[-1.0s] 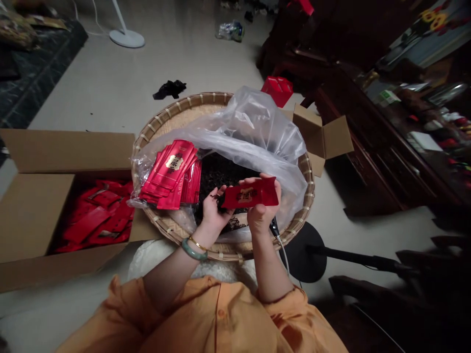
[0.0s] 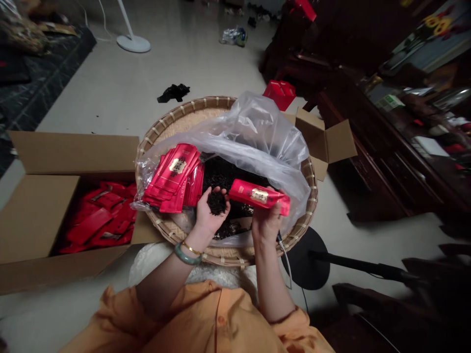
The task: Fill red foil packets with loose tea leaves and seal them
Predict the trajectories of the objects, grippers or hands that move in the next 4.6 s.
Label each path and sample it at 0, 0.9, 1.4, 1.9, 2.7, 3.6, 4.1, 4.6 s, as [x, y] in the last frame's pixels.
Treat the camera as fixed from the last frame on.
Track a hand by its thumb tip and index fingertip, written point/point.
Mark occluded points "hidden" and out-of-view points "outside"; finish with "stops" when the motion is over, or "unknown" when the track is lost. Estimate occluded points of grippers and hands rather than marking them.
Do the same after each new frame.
red foil packet: [259, 196] [231, 222] [227, 223] [221, 218] [229, 231] [224, 218] [222, 212] [223, 210]
handful of dark tea leaves: [216, 202] [210, 197] [215, 192] [225, 181] [233, 192] [222, 186] hidden hidden
left hand: [213, 191]/[216, 190] [208, 184]/[211, 185] [213, 177]/[217, 179] [227, 164]/[233, 167] [241, 171]/[243, 183] [222, 161]/[231, 176] [218, 161]/[225, 152] [228, 195]/[223, 163]
right hand: [279, 204]/[279, 192] [235, 220]/[231, 202] [238, 215]/[232, 213] [229, 204]/[224, 201] [235, 213]/[229, 214] unknown

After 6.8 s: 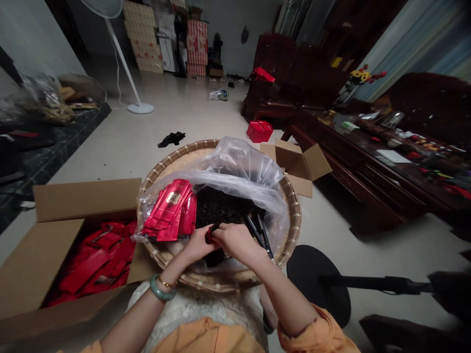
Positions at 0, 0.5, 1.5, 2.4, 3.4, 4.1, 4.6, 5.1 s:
red foil packet: [211, 236] [211, 232] [207, 225] [208, 228] [223, 227] [217, 227] [213, 224] [214, 223]
left hand: [219, 242]/[221, 232] [214, 233]/[221, 228] [213, 228]/[205, 212] [215, 231]/[207, 214] [223, 233]/[223, 215] [221, 231]/[219, 214] [218, 227]/[212, 210] [218, 227]/[214, 210]
right hand: [215, 238]/[216, 238] [212, 222]/[221, 230] [227, 242]/[230, 223] [238, 230]/[238, 221] [257, 206]/[240, 206] [238, 209]/[223, 204] [224, 225]/[219, 219] [221, 226]/[219, 222]

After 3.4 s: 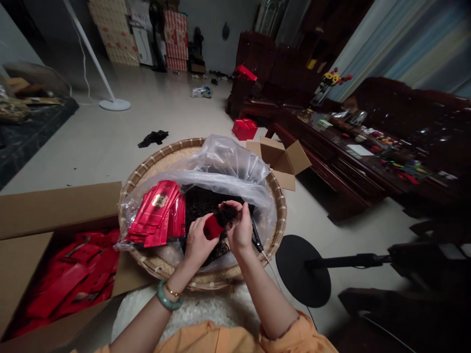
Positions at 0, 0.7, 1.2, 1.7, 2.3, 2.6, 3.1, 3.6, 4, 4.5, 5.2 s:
red foil packet: [214, 226] [208, 226] [204, 224] [205, 223] [207, 227] [206, 231] [205, 228] [202, 232] [207, 232] [212, 242] [211, 235]
left hand: [215, 232]/[213, 214] [212, 231]/[209, 213] [209, 226]/[202, 210] [209, 226]/[203, 210] [213, 228]/[205, 214] [209, 233]/[207, 219] [203, 234]/[206, 228] [208, 234]/[209, 225] [214, 236]/[212, 228] [214, 217]/[215, 224] [213, 218]/[215, 217]
right hand: [246, 203]/[230, 204] [228, 207]/[213, 203] [215, 223]/[209, 219] [212, 225]/[210, 221] [223, 225]/[218, 217] [209, 239]/[207, 229] [207, 235]/[208, 224] [214, 234]/[213, 230] [214, 226]/[211, 216] [216, 215]/[216, 214] [220, 214]/[220, 215]

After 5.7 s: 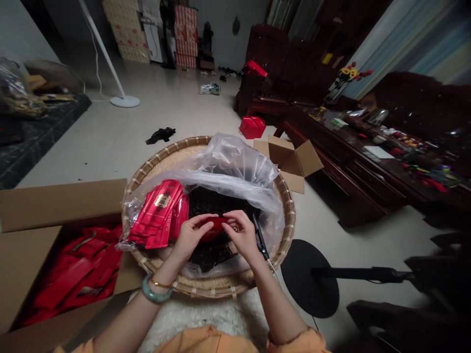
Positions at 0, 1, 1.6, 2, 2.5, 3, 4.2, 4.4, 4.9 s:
red foil packet: [213, 227] [215, 239] [218, 240] [217, 247] [219, 241] [214, 232] [212, 246] [212, 246] [214, 242]
black handheld heat sealer: [259, 235] [259, 235] [259, 235] [256, 231] [253, 226] [251, 222] [231, 221] [232, 219] [244, 211]
left hand: [214, 223]/[214, 216] [212, 241]/[214, 239] [215, 233]/[217, 220] [217, 224]/[217, 221] [222, 216]/[219, 207] [225, 226]/[224, 218] [226, 236]/[226, 231] [227, 233]/[226, 229] [230, 233]/[227, 228]
right hand: [224, 224]/[223, 215] [218, 241]/[221, 240] [223, 229]/[222, 223] [222, 223]/[221, 223] [224, 216]/[224, 217] [245, 224]/[250, 210] [229, 228]/[226, 218] [230, 226]/[228, 216] [240, 222]/[238, 208]

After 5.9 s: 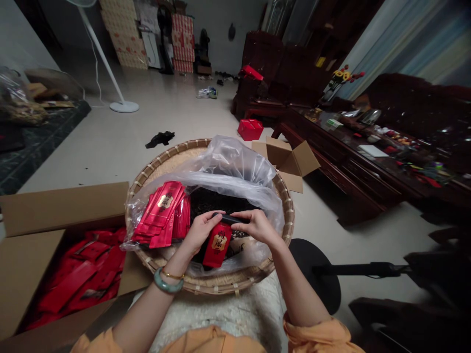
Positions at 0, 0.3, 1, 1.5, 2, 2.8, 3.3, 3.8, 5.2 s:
black handheld heat sealer: [234, 220] [234, 220] [230, 219] [226, 220] [241, 214] [234, 218] [249, 219] [265, 235] [233, 221]
left hand: [224, 217]/[225, 214] [223, 215]/[225, 214] [221, 215]/[223, 219] [225, 224]/[224, 217] [224, 229]/[220, 216] [225, 224]/[221, 213] [219, 213]/[216, 216] [221, 215]/[222, 220] [223, 226]/[226, 229]
right hand: [231, 227]/[229, 217] [231, 226]/[228, 217] [224, 220]/[224, 225] [225, 221]/[225, 226] [240, 216]/[237, 218] [232, 220]/[230, 216] [246, 224]/[254, 215] [225, 216]/[224, 221] [234, 226]/[230, 222]

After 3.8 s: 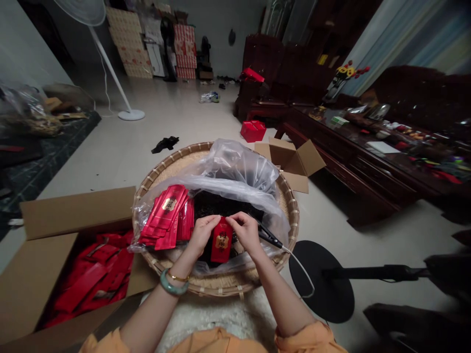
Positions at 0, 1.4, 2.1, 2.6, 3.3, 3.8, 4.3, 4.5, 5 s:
red foil packet: [222, 241] [220, 248] [218, 245] [214, 232] [214, 247] [209, 212] [166, 175] stops
black handheld heat sealer: [268, 235] [235, 222] [237, 218] [254, 227] [262, 236] stops
red foil packet: [166, 210] [166, 210] [166, 210] [166, 210] [166, 210] [166, 210] [166, 210] [166, 210] [176, 208]
left hand: [223, 216]/[224, 221] [225, 228]/[228, 231] [223, 225]/[226, 230] [214, 216]/[215, 217] [219, 218]/[219, 222] [215, 210]/[215, 207] [200, 201]/[196, 189] [182, 210]/[181, 198] [183, 210]/[181, 206]
right hand: [227, 217]/[226, 222] [236, 227]/[232, 223] [239, 226]/[237, 216] [255, 234]/[257, 221] [221, 228]/[222, 226] [220, 219]/[225, 213] [226, 220]/[226, 219] [225, 222]/[225, 221] [225, 224]/[224, 223]

